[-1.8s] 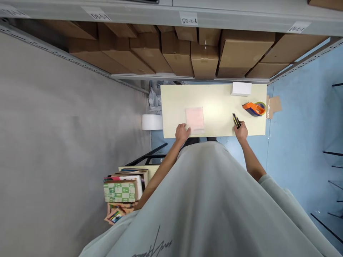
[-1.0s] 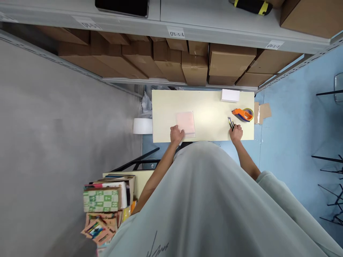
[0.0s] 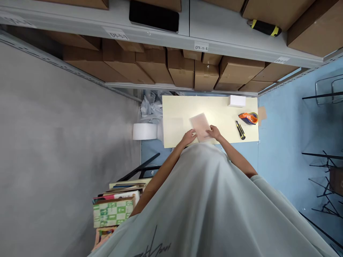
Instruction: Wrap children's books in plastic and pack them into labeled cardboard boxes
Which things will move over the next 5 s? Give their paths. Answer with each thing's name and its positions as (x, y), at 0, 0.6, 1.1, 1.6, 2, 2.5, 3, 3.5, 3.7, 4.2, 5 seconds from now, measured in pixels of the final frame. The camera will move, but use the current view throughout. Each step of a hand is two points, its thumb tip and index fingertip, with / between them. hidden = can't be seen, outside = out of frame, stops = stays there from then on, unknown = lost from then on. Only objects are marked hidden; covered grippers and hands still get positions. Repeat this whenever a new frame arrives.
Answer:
pink book in plastic wrap: (201, 127) (208, 123) (211, 113) (208, 121) (203, 118) (214, 112) (209, 124) (190, 118) (177, 115) (172, 108) (174, 108)
left hand: (198, 134)/(196, 130) (201, 121)/(202, 123) (208, 118)/(210, 121) (198, 120)/(199, 122) (198, 121)/(196, 118) (213, 128)/(212, 120) (197, 122)/(196, 123) (182, 122)/(180, 118) (169, 119)/(168, 114) (164, 114)/(165, 109) (154, 139)/(154, 136)

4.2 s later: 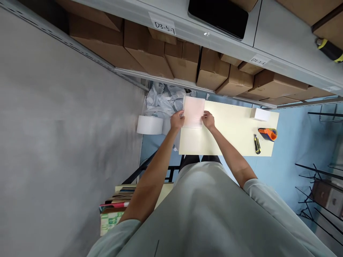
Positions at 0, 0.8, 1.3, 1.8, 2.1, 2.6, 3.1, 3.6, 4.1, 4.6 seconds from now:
left hand: (184, 117)/(185, 111) (186, 154)/(183, 149) outside outside outside outside outside outside outside outside
right hand: (203, 117)/(202, 112) (215, 141)/(212, 136) (182, 243)/(177, 225) outside outside outside outside outside outside outside

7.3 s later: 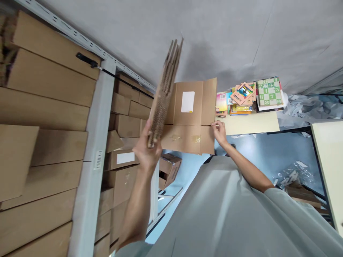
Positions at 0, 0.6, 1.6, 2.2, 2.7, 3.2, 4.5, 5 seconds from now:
stack of flattened cardboard boxes: (165, 93) (179, 115) (166, 90) (172, 113) (173, 111) (148, 86) (149, 88) (174, 116)
flattened box with white label: (189, 116) (215, 100) hidden hidden hidden hidden hidden hidden
small cardboard box with old tape: hidden hidden hidden hidden hidden hidden (194, 114) (247, 104)
left hand: (158, 139)/(148, 122) (189, 153)/(196, 143) (157, 132)/(147, 119) (174, 151)/(173, 138) (174, 144)/(177, 132) (144, 122)/(136, 122) (144, 121)/(132, 118) (184, 148)/(190, 136)
right hand: (211, 123)/(212, 126) (212, 114)/(208, 114) (199, 126)/(202, 127) (202, 113)/(206, 117) (207, 103)/(209, 109) (197, 129)/(200, 131) (208, 129)/(210, 126) (259, 142)/(261, 135)

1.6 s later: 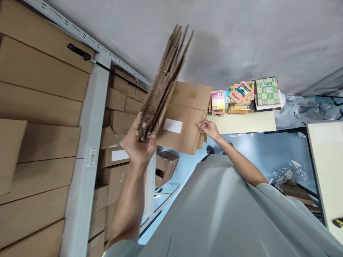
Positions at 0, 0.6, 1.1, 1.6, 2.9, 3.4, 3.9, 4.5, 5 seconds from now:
stack of flattened cardboard boxes: (163, 86) (170, 110) (171, 108) (145, 81) (146, 83) (172, 113) (172, 110) (172, 110) hidden
small cardboard box with old tape: hidden hidden hidden hidden (192, 112) (246, 103) (294, 137) outside outside
left hand: (154, 129)/(143, 116) (171, 149)/(171, 135) (172, 142)/(174, 129) (141, 119)/(132, 118) (140, 117)/(128, 114) (182, 146)/(188, 134) (224, 146)/(225, 137) (335, 180)/(320, 168) outside
right hand: (197, 124)/(200, 126) (200, 111)/(204, 115) (206, 101)/(208, 107) (195, 127)/(198, 129) (206, 127)/(208, 124) (256, 141)/(258, 134) (293, 198)/(295, 188) (330, 218)/(320, 211) outside

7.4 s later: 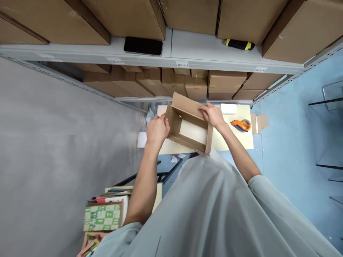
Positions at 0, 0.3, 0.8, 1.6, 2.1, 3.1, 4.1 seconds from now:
small cardboard box with old tape: (189, 125) (190, 132) (196, 139) (198, 135) (198, 135) (197, 136) (203, 132)
left hand: (167, 119)/(167, 115) (166, 129)/(166, 122) (183, 154)/(181, 143) (181, 141)/(179, 134) (181, 135)/(176, 132) (180, 134)/(179, 129) (188, 130)/(185, 127)
right hand: (202, 110)/(198, 110) (217, 129)/(221, 123) (216, 140)/(220, 136) (216, 134)/(217, 128) (218, 131)/(217, 128) (218, 131)/(217, 125) (221, 128)/(218, 133)

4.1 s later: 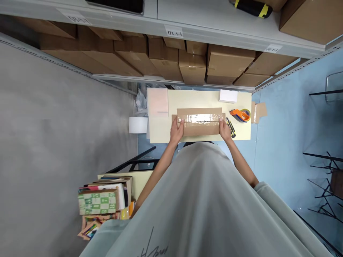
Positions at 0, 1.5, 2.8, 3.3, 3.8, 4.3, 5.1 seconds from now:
orange and blue tape dispenser: (240, 115) (237, 110) (198, 131) (197, 131) (196, 132) (194, 132) (202, 129)
left hand: (183, 119)/(179, 115) (183, 125)/(181, 121) (183, 129)/(184, 130) (183, 131)/(185, 131) (184, 132)/(184, 131) (183, 131)/(183, 132) (173, 129)/(174, 130)
right hand: (220, 119)/(216, 123) (234, 115)/(238, 116) (196, 136)/(202, 134) (195, 138)/(202, 135) (195, 137)/(203, 134) (192, 138)/(207, 133) (198, 134)/(214, 131)

